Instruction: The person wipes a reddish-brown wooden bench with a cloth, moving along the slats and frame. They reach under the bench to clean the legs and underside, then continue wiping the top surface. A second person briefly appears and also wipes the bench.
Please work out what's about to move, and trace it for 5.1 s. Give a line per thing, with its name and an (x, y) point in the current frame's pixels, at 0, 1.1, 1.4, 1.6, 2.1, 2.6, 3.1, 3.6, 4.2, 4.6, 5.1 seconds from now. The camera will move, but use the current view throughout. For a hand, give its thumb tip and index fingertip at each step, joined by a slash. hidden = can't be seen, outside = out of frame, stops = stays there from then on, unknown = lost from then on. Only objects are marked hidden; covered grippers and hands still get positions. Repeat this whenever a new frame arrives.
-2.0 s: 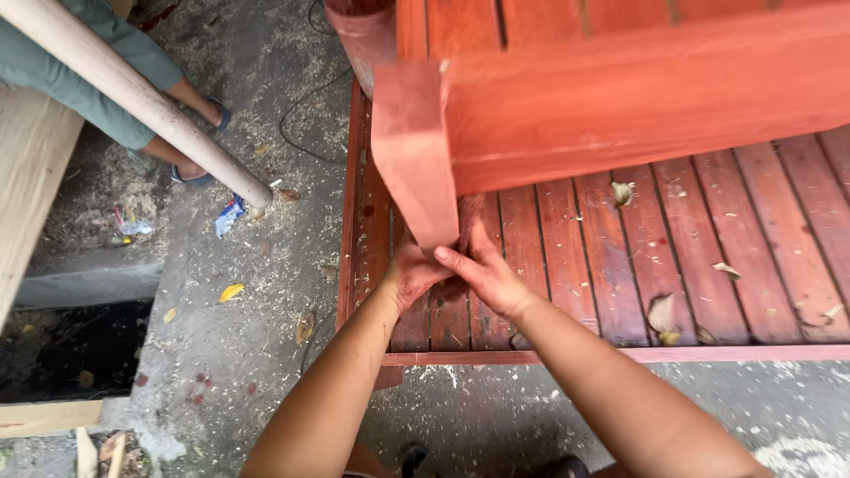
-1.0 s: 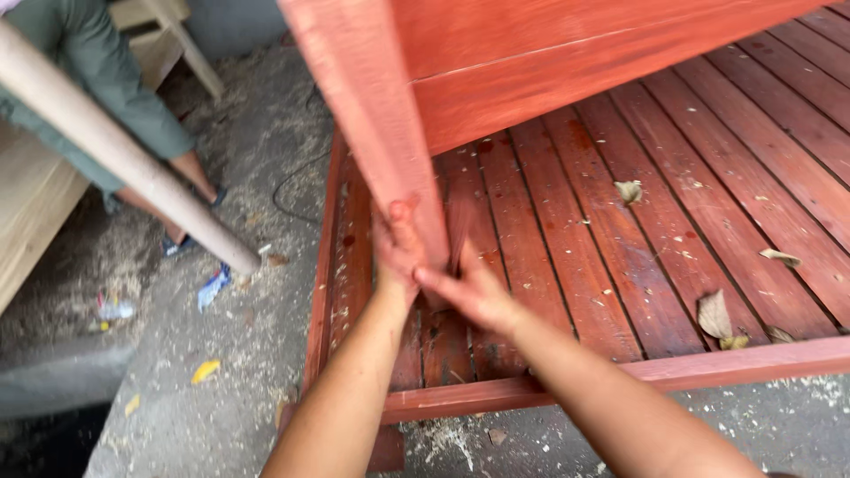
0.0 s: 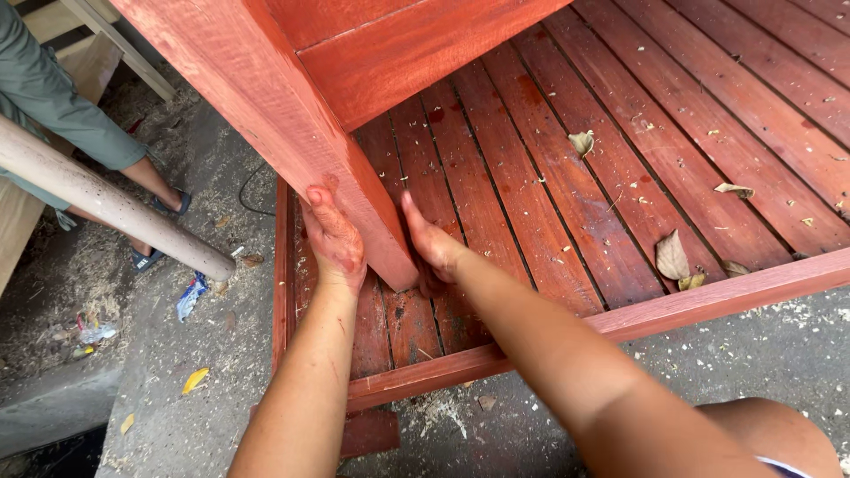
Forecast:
reddish-brown cloth rag: (429, 279) (412, 220) (375, 141) (359, 86) (334, 21) (397, 112) (383, 143) outside (412, 180) (377, 188) (370, 194)
left hand: (305, 187)/(310, 158) (315, 175)/(331, 148) (320, 170)/(320, 142) (322, 173)/(326, 143) (334, 171)/(323, 137) (323, 171)/(346, 141) (303, 195)/(312, 152) (282, 187)/(296, 150) (355, 231)/(355, 185) (428, 255)/(417, 217) (405, 219)/(375, 197)
right hand: (402, 185)/(387, 212) (403, 212)/(394, 209) (368, 170)/(376, 143) (362, 130)/(347, 123) (340, 76)/(319, 52) (371, 145)/(381, 150) (359, 164)/(358, 137) outside (399, 247)/(389, 232) (374, 180)/(354, 176) (414, 217)/(404, 190)

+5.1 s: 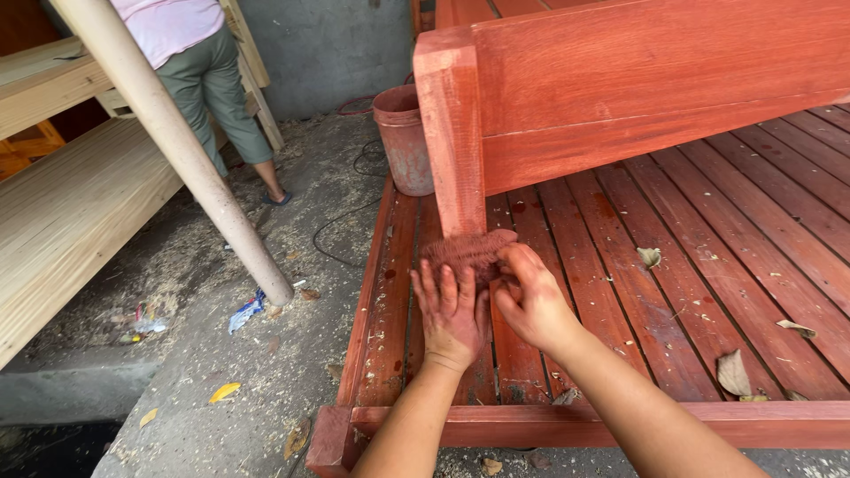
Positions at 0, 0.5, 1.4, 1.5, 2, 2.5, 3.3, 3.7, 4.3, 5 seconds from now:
reddish-brown cloth rag: (467, 255) (473, 75) (479, 133) (480, 139) (470, 325) (477, 316) (504, 338) (471, 340) (494, 334) (429, 97)
left hand: (489, 283)/(474, 258) (466, 108)/(455, 51) unknown
right hand: (499, 283)/(497, 259) (485, 133)/(490, 75) (487, 148)/(493, 108) (501, 191)/(497, 163) (516, 311)/(522, 292) (530, 288)/(506, 286) (528, 304)/(505, 313) (524, 311)/(500, 324) (534, 301)/(514, 307) (514, 211)/(511, 159)

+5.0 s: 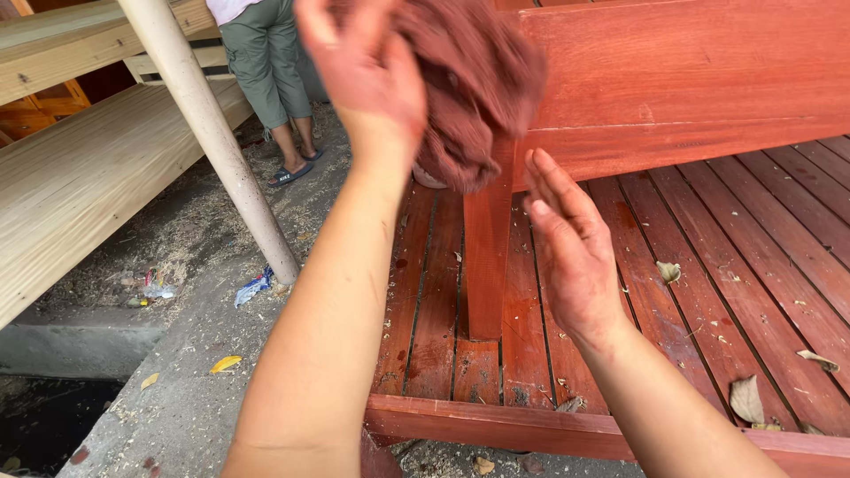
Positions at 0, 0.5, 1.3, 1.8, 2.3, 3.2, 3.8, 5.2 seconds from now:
reddish-brown cloth rag: (465, 86) (481, 126) (490, 306) (527, 129) (491, 311) (456, 320) (477, 306) (440, 265)
left hand: (393, 30)/outside (509, 148)/(474, 94) (475, 258)/(462, 254) (510, 38)/(510, 33) (467, 260)/(463, 247) (475, 327)/(484, 322) (484, 279)/(482, 284) (456, 276)/(443, 242)
right hand: (542, 212)/(543, 159) (521, 241)/(526, 192) (537, 261)/(537, 218) (560, 232)/(537, 213) (560, 233)/(535, 214) (555, 234)/(524, 211) (556, 231)/(525, 211) (597, 278)/(568, 257)

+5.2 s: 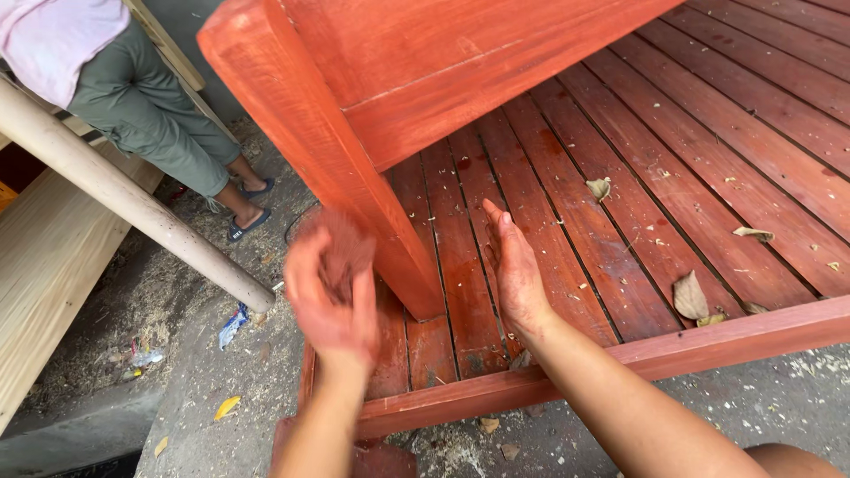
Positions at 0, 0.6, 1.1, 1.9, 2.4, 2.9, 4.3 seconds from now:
reddish-brown cloth rag: (340, 259) (404, 276) (367, 223) (435, 295) (389, 307) (398, 273) (265, 92)
left hand: (362, 263)/(334, 235) (428, 284)/(429, 258) (415, 226)/(407, 202) (475, 319)/(478, 283) (406, 343)/(410, 325) (397, 305)/(428, 276) (278, 10)/outside
right hand: (509, 217)/(486, 203) (519, 230)/(497, 214) (531, 230)/(510, 214) (507, 262)/(518, 227) (512, 261)/(520, 230) (513, 261)/(519, 233) (433, 230)/(427, 193)

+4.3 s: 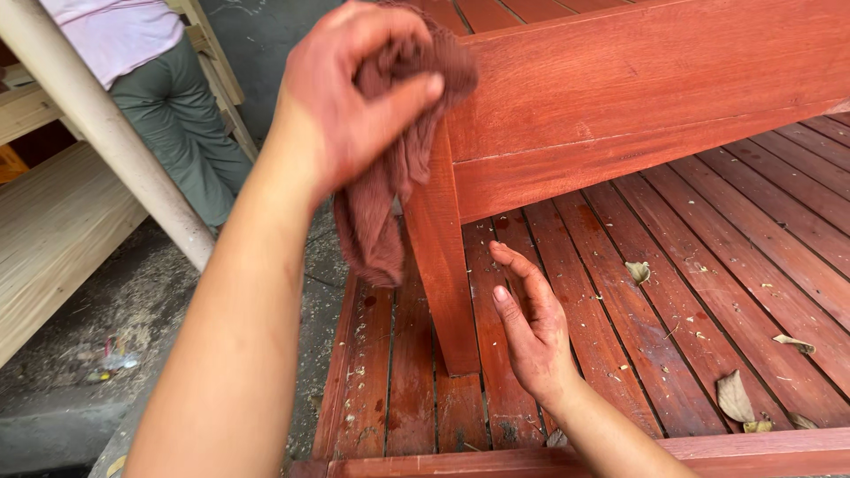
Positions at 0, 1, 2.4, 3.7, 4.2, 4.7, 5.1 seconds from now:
reddish-brown cloth rag: (392, 139) (413, 162) (524, 310) (536, 243) (289, 114) (402, 192) (397, 148)
left hand: (426, 73)/(414, 30) (431, 114)/(414, 106) (489, 283)/(500, 281) (522, 241)/(510, 230) (331, 95)/(328, 103) (401, 171)/(384, 176) (400, 146)/(380, 142)
right hand: (497, 291)/(495, 253) (468, 219)/(471, 202) (515, 223)/(494, 229) (523, 185)/(510, 193) (471, 201)/(443, 241) (488, 186)/(465, 217) (511, 192)/(484, 215)

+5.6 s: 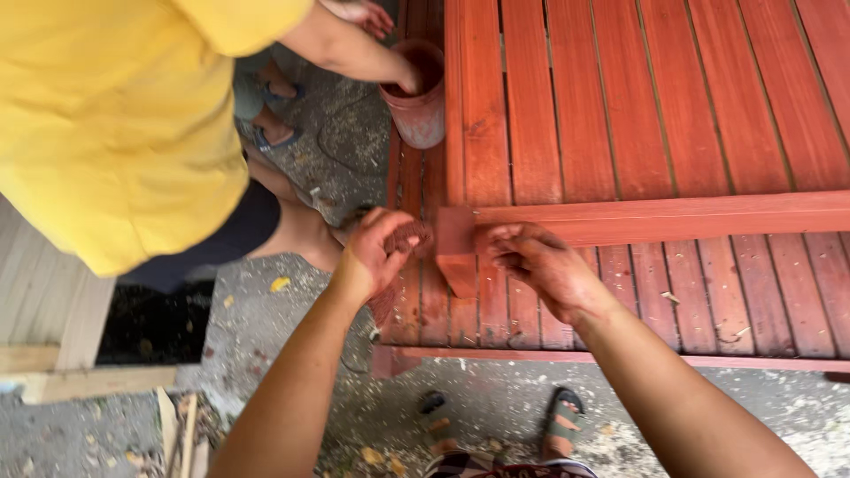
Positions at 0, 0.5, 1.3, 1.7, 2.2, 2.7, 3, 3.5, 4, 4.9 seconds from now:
reddish-brown cloth rag: (404, 242) (462, 205) (419, 280) (399, 234) (482, 193) (525, 156) (543, 203) (531, 106) (551, 134) (560, 94)
left hand: (416, 238)/(412, 218) (450, 247)/(464, 221) (422, 318)/(407, 246) (412, 233)/(407, 208) (509, 240)/(531, 201) (525, 146)/(542, 126) (514, 236)/(537, 220) (519, 90)/(521, 88) (527, 180)/(531, 175) (564, 95)/(569, 71)
right hand: (512, 239)/(499, 238) (529, 253)/(518, 249) (437, 276)/(423, 266) (459, 260)/(452, 247) (543, 225)/(546, 212) (726, 153)/(745, 136) (702, 110)/(715, 93) (705, 114)/(719, 98) (714, 97)/(731, 82) (746, 99)/(760, 80)

